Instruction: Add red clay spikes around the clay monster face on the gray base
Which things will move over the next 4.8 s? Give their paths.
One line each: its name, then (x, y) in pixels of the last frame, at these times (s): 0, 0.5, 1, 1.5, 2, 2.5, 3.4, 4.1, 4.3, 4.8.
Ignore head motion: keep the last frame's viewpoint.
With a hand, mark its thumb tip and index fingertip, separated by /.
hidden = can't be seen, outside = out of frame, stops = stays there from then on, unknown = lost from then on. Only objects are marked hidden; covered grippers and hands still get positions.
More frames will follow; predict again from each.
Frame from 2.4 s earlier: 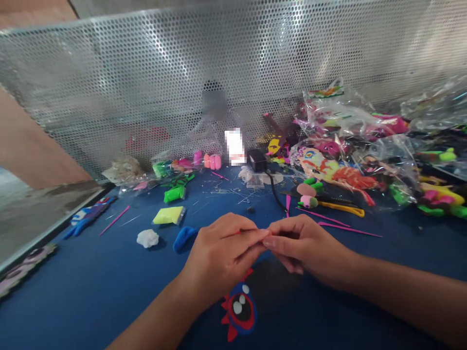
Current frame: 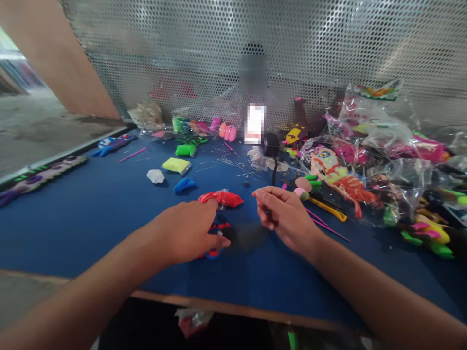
clay monster face on gray base: (235, 239) (241, 245) (252, 227) (254, 204) (250, 210) (249, 206) (249, 207) (249, 199) (253, 185) (249, 183)
small red clay spike: (255, 194) (265, 190) (276, 185) (276, 178) (277, 175) (259, 199) (258, 203) hidden hidden hidden
left hand: (227, 242)/(219, 216) (238, 251)/(225, 241) (246, 220)/(240, 217) (253, 202)/(246, 201) (251, 208)/(246, 208) (249, 206)/(247, 207) (248, 206)/(252, 201) (249, 190)/(247, 175) (234, 160)/(245, 167) (255, 187)/(256, 177)
right hand: (257, 193)/(258, 202) (272, 189)/(266, 187) (281, 184)/(273, 176) (279, 178)/(273, 174) (279, 175)/(276, 170) (263, 199)/(260, 202) (260, 207)/(254, 195) (260, 208)/(262, 184) (264, 192)/(272, 173) (266, 183)/(262, 192)

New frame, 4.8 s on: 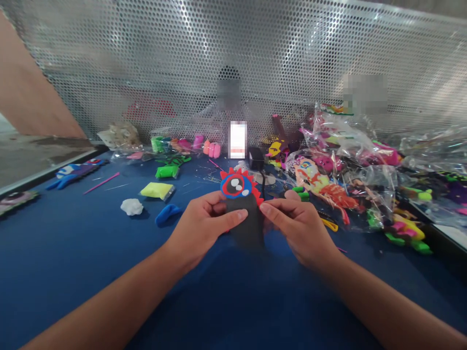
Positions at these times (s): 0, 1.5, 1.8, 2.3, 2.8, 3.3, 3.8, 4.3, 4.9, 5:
clay monster face on gray base: (244, 212) (243, 213) (242, 209) (237, 267) stops
red clay lump in wrapper: (226, 229) (226, 229) (226, 229) (226, 229) (221, 222) (232, 222) (230, 211) hidden hidden hidden
left hand: (250, 213)/(249, 200) (247, 214)/(249, 201) (244, 208)/(240, 197) (212, 186)/(219, 208) (226, 233)/(229, 224) (239, 226)/(239, 221) (244, 210)/(244, 210) (239, 215)/(235, 213) (236, 204)/(234, 205) (235, 203)/(231, 205)
right hand: (260, 206)/(257, 216) (262, 207)/(257, 213) (251, 225)/(250, 208) (263, 250)/(249, 237) (252, 223)/(247, 214) (245, 222)/(241, 220) (258, 199)/(253, 205) (263, 191)/(252, 184) (264, 189)/(255, 185) (259, 188)/(248, 183)

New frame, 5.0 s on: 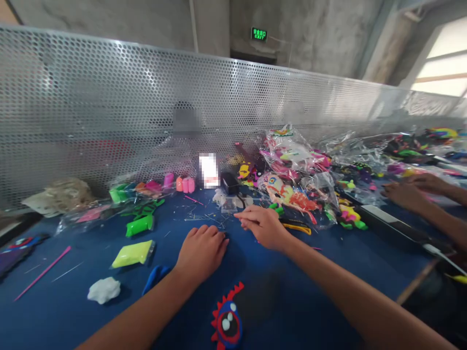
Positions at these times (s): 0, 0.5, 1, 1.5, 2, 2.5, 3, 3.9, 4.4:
left hand: (228, 240)/(224, 242) (229, 235)/(229, 224) (232, 240)/(235, 237) (230, 237)/(234, 233) (232, 239)/(235, 232) (229, 236)/(233, 228) (229, 236)/(232, 227) (230, 237)/(234, 231) (230, 236)/(233, 232)
right hand: (246, 221)/(236, 218) (232, 228)/(230, 220) (234, 237)/(231, 236) (230, 233)/(231, 239) (229, 233)/(233, 243) (230, 233)/(230, 239) (230, 233)/(230, 236) (232, 231)/(232, 237) (232, 229)/(231, 239)

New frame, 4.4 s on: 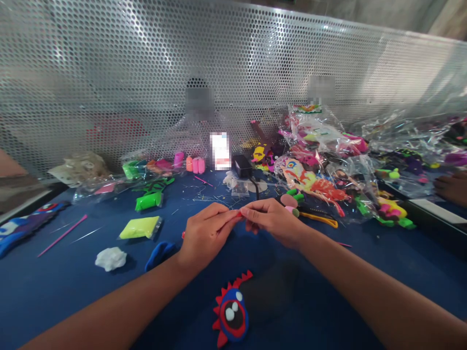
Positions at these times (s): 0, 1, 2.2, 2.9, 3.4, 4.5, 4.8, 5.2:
small red clay piece: (241, 213) (248, 222) (244, 218) (240, 216) (242, 215) (241, 220) hidden hidden
left hand: (237, 219)/(241, 215) (241, 227)/(249, 222) (241, 224)/(246, 219) (240, 222)/(242, 214) (238, 221)/(242, 215) (237, 229)/(244, 222) (232, 260)/(243, 250) (224, 253)/(229, 247)
right hand: (241, 212)/(239, 222) (246, 226)/(246, 227) (245, 217)/(242, 223) (241, 221)/(236, 227) (243, 217)/(239, 220) (244, 222)/(239, 227) (233, 259)/(231, 258) (228, 245)/(232, 257)

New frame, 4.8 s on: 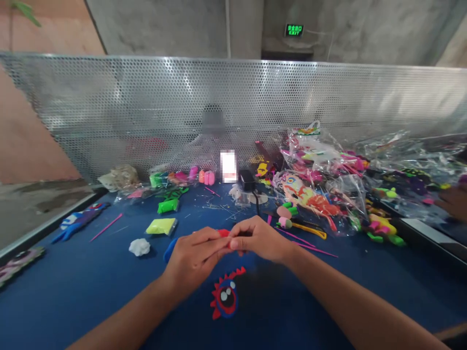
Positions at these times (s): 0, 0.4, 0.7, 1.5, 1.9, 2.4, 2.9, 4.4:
left hand: (227, 251)/(235, 244) (222, 247)/(226, 242) (220, 244)/(227, 237) (223, 244)/(228, 237) stops
right hand: (227, 249)/(227, 250) (225, 240)/(228, 251) (224, 239)/(226, 249) (228, 236)/(230, 241) (230, 239)/(227, 244) (229, 239)/(228, 248) (230, 240)/(230, 246) (225, 241)/(226, 244)

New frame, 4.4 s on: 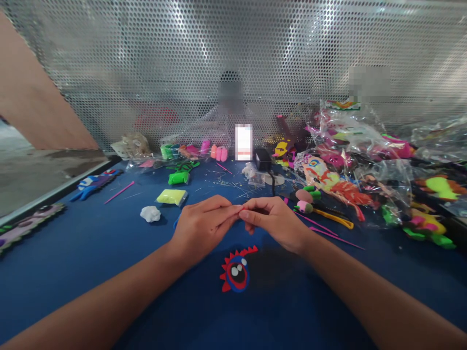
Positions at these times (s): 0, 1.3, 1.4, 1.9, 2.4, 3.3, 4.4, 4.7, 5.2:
clay monster face on gray base: (260, 269) (260, 269) (260, 269) (260, 269) (260, 269) (260, 269) (260, 269) (260, 269) (262, 279)
small red clay piece: (242, 210) (246, 220) (245, 219) (245, 217) (242, 211) (246, 215) (253, 196) stops
left hand: (238, 215)/(245, 210) (245, 222)/(253, 218) (243, 222)/(253, 216) (245, 222)/(253, 214) (238, 215)/(246, 209) (240, 221)/(249, 216) (258, 264)/(248, 230) (255, 280)/(255, 235) (251, 277)/(254, 224)
right hand: (240, 214)/(240, 219) (249, 222)/(246, 224) (249, 220)/(246, 222) (250, 213)/(247, 223) (244, 212)/(242, 217) (246, 217)/(245, 222) (254, 195)/(255, 199) (254, 195)/(250, 197) (256, 194)/(252, 196)

